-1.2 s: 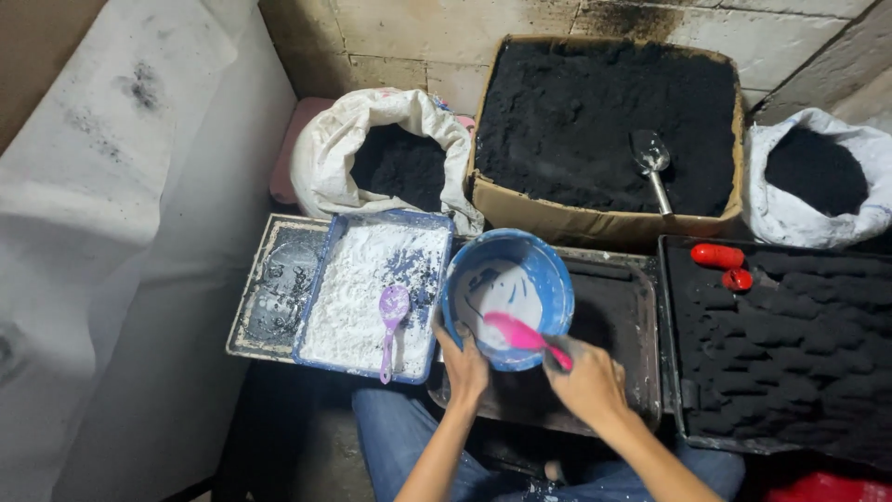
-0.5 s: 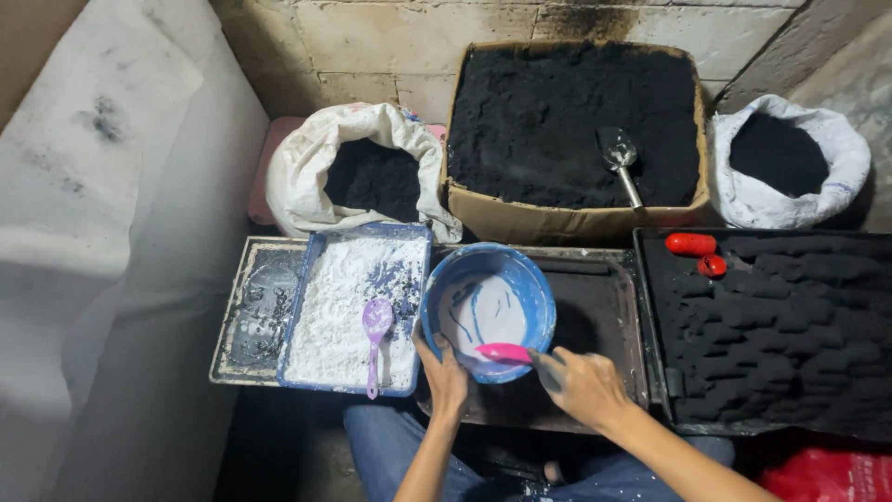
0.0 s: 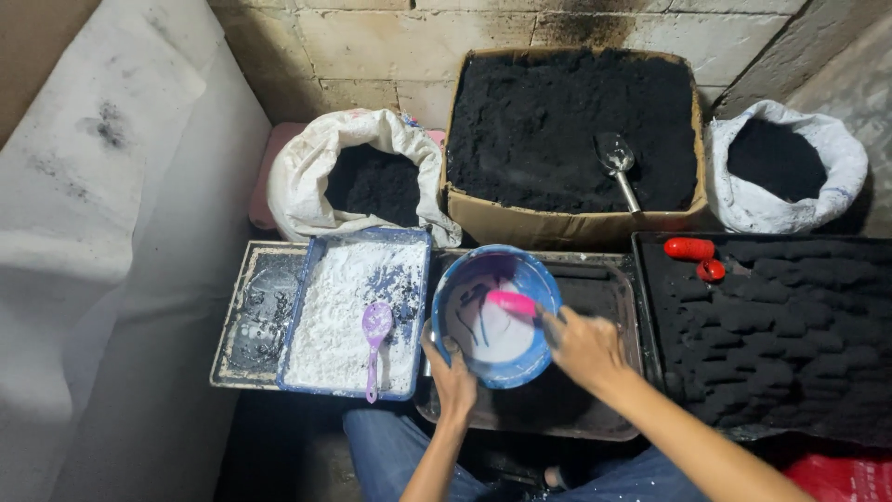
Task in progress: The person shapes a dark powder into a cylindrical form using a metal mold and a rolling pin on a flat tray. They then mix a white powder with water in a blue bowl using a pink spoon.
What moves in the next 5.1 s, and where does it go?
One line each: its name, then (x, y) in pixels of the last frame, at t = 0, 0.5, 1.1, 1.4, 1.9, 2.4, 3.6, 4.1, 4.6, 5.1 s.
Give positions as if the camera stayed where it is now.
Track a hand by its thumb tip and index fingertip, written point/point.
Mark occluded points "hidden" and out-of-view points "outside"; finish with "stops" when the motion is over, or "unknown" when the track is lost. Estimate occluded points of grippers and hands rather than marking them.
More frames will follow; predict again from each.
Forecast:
pink spoon: (524, 308) (519, 368) (532, 327) (517, 358) (541, 293) (517, 338) (531, 284) (513, 354) (520, 320) (521, 297)
left hand: (448, 337)/(428, 317) (445, 343)/(427, 324) (445, 340)/(420, 320) (448, 341)/(426, 321) (454, 339)/(432, 322) (452, 342)/(430, 325) (458, 342)/(439, 320) (450, 339)/(429, 318) (449, 336)/(429, 315) (433, 347)/(411, 326)
right hand: (543, 330)/(537, 308) (549, 388)/(530, 362) (549, 347)/(543, 326) (539, 375)/(530, 353) (555, 323)/(556, 298) (536, 357)/(534, 340) (564, 313)/(544, 287) (535, 374)/(531, 355) (545, 346)/(534, 318) (537, 333)/(539, 312)

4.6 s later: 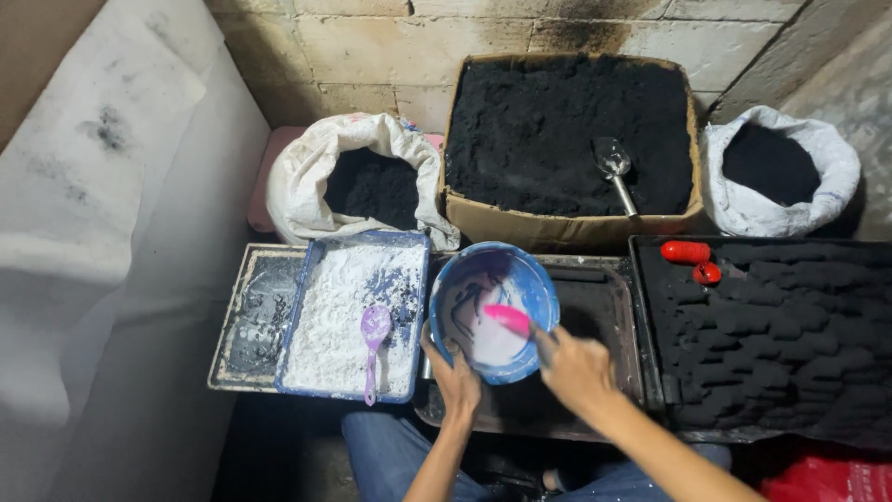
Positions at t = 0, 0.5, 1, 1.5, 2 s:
blue plastic bowl: (493, 312) (478, 319) (451, 332) (450, 346) (505, 380)
pink spoon: (519, 325) (519, 302) (486, 357) (485, 352) (540, 400)
left hand: (448, 341)/(428, 320) (432, 353)/(410, 332) (401, 362)/(385, 346) (396, 371)/(380, 356) (451, 381)/(439, 368)
right hand: (543, 350)/(532, 323) (536, 338)/(537, 316) (508, 368)/(502, 351) (507, 369)/(497, 351) (556, 389)/(569, 378)

